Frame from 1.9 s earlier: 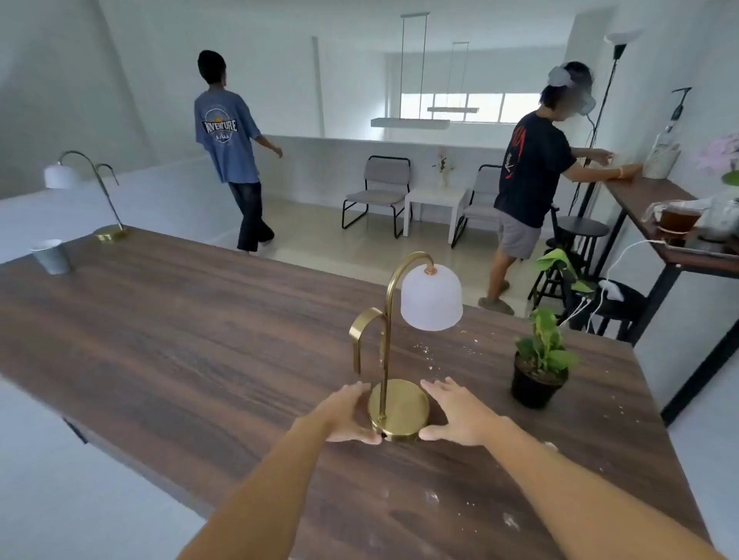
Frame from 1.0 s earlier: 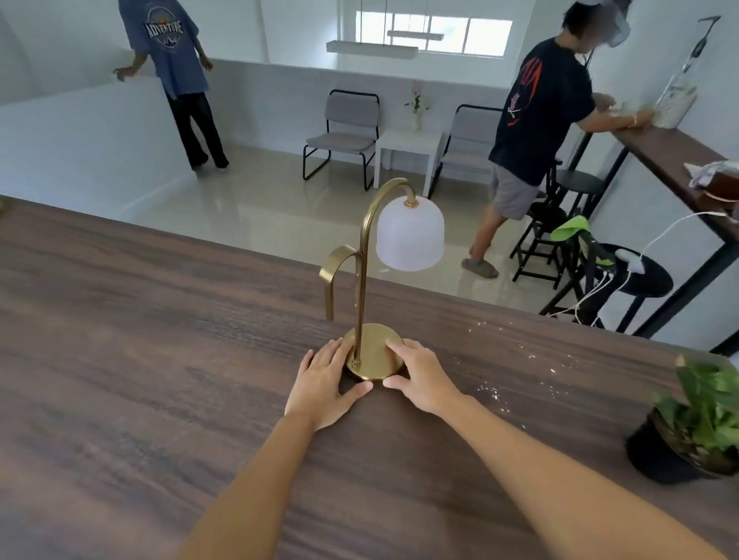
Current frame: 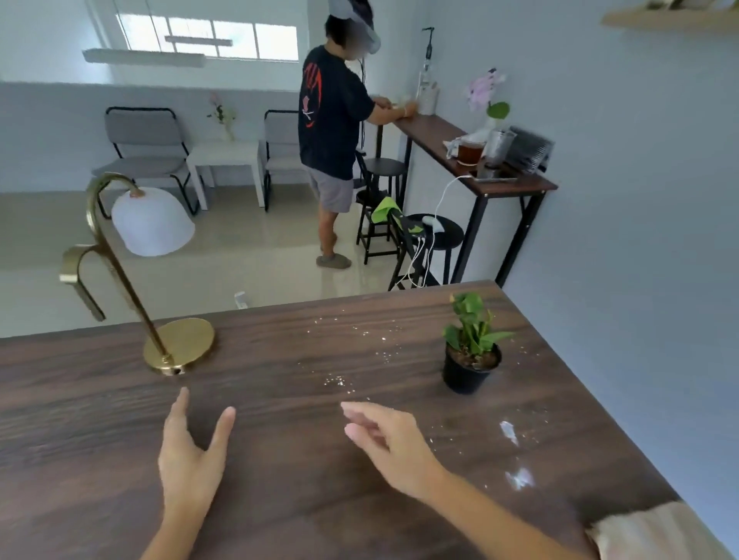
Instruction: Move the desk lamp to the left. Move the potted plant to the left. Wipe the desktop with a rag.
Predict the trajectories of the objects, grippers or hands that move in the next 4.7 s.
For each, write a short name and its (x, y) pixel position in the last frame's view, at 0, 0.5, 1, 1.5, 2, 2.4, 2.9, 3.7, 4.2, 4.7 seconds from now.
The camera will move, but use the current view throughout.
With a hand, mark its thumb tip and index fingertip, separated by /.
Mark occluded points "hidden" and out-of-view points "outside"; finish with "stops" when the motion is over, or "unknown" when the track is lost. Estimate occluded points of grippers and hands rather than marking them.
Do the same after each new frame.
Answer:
small green plant in black pot: (472, 349) (473, 349) (310, 350) (163, 387) stops
folded tan rag: (652, 537) (652, 537) (652, 537) (652, 537) (652, 537) outside outside outside outside (638, 507)
left hand: (232, 408)/(185, 390) (471, 372)/(446, 350) (303, 381)/(279, 354) (139, 427)/(121, 400) (291, 517)/(259, 478) outside/(296, 516) outside/(298, 518) stops
right hand: (350, 429)/(342, 408) (501, 362)/(495, 340) (340, 360)/(337, 332) (195, 397)/(202, 366) (364, 469)/(348, 449) outside/(620, 532) outside/(435, 551) outside/(637, 528) outside/(638, 558) (604, 505)/(607, 451)

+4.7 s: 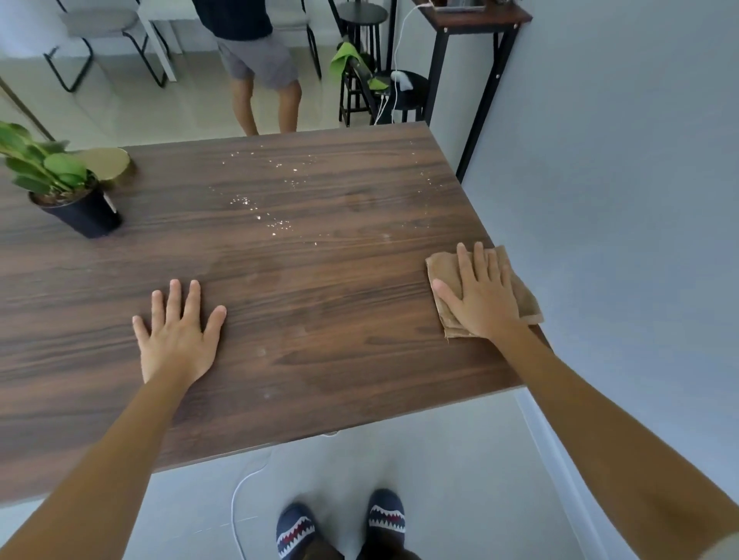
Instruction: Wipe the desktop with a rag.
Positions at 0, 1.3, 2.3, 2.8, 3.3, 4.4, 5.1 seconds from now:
folded tan rag: (482, 293) (108, 370) (239, 340) (157, 407) (317, 207) (320, 168) (247, 164)
left hand: (218, 310)/(191, 285) (40, 364)/(32, 330) outside (19, 343)/(10, 317) (155, 267)/(127, 247) (140, 245)/(93, 236) (134, 244)/(92, 235)
right hand: (438, 280)/(463, 250) (96, 365)/(125, 318) (236, 321)/(259, 283) (146, 425)/(149, 372) (293, 196)/(320, 180) (305, 171)/(321, 153) (238, 175)/(246, 156)

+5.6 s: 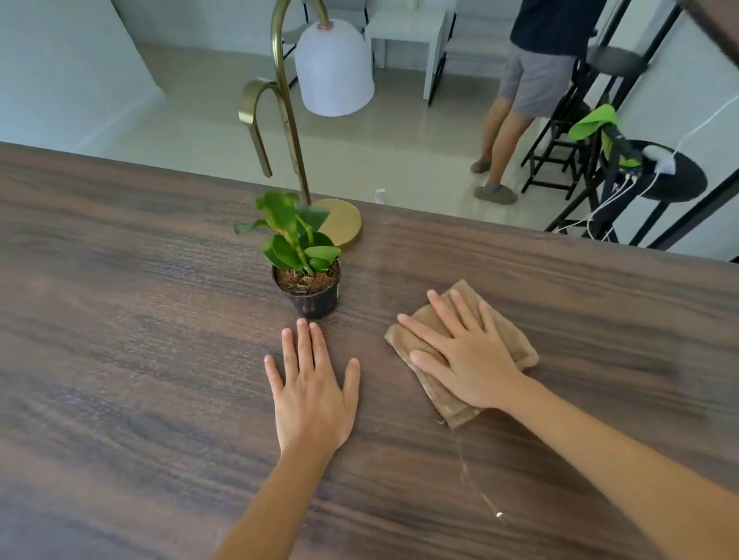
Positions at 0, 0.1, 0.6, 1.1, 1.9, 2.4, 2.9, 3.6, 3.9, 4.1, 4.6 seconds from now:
folded tan rag: (461, 351) (485, 327) (431, 413) (473, 384) outside (628, 301) outside outside outside outside (679, 287)
left hand: (351, 358)/(310, 324) (352, 358)/(310, 323) (327, 357)/(306, 324) (300, 388)/(291, 348) (471, 352)/(455, 311) (535, 348)/(504, 305) (531, 346)/(503, 304) (536, 346)/(505, 303) (534, 350)/(503, 306) (537, 350)/(504, 306) (532, 347)/(502, 305)
right hand: (414, 353)/(401, 316) (443, 322)/(434, 287) (374, 403)/(368, 359) (423, 344)/(441, 309) outside/(526, 499) (561, 270)/(577, 247) (690, 268)/(702, 252) (711, 277)/(720, 256) (725, 340)/(733, 307) (732, 536)/(733, 467) (606, 261)/(618, 240)

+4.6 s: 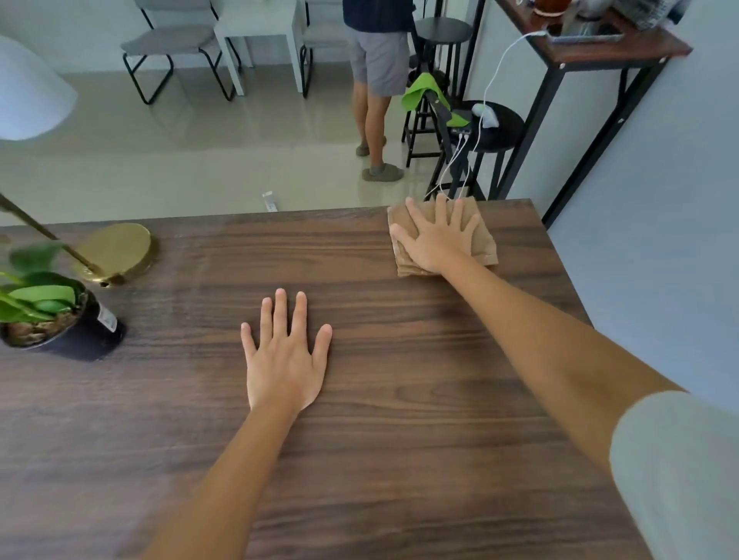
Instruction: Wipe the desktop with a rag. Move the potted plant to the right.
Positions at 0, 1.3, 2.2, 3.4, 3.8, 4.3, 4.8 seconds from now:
small green plant in black pot: (48, 312) (48, 312) (48, 312) (76, 301) (229, 244) (507, 185) (532, 200)
folded tan rag: (441, 237) outside outside hidden outside hidden hidden
left hand: (323, 328)/(296, 294) (176, 495)/(161, 436) (174, 501)/(161, 442) outside (170, 282)/(159, 244) (491, 204)/(482, 175) (498, 210)/(485, 190)
right hand: (393, 225)/(410, 203) (501, 484)/(547, 440) outside/(467, 549) (94, 325)/(105, 295) (243, 275)/(247, 236) (543, 213)/(540, 182) (565, 220)/(578, 193)

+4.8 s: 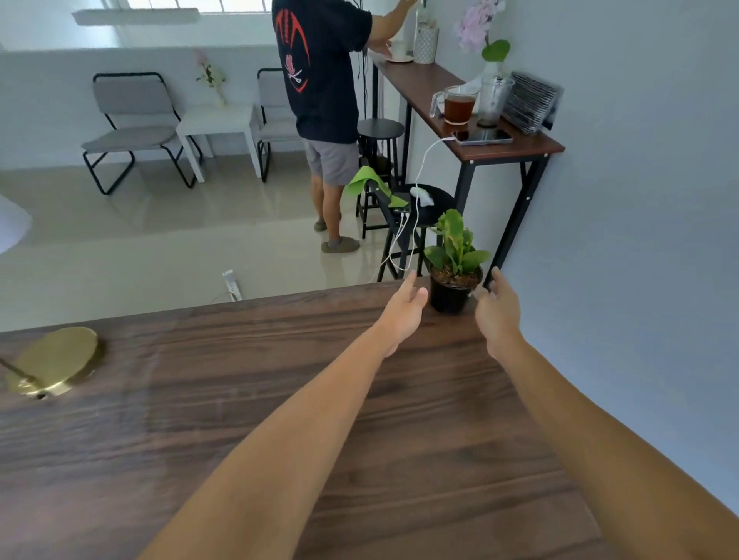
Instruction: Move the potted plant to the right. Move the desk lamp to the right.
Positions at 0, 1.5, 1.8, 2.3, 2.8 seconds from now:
brass desk lamp with white shade: (9, 367) outside outside (180, 273) (339, 235)
left hand: (423, 288)/(412, 270) (46, 412)/(11, 385) (82, 419)/(28, 398) (215, 385)/(206, 335) (346, 339)/(328, 298)
right hand: (480, 291)/(488, 267) (100, 369)/(138, 346) (91, 379)/(107, 343) (227, 386)/(269, 340) (359, 337)/(390, 306)

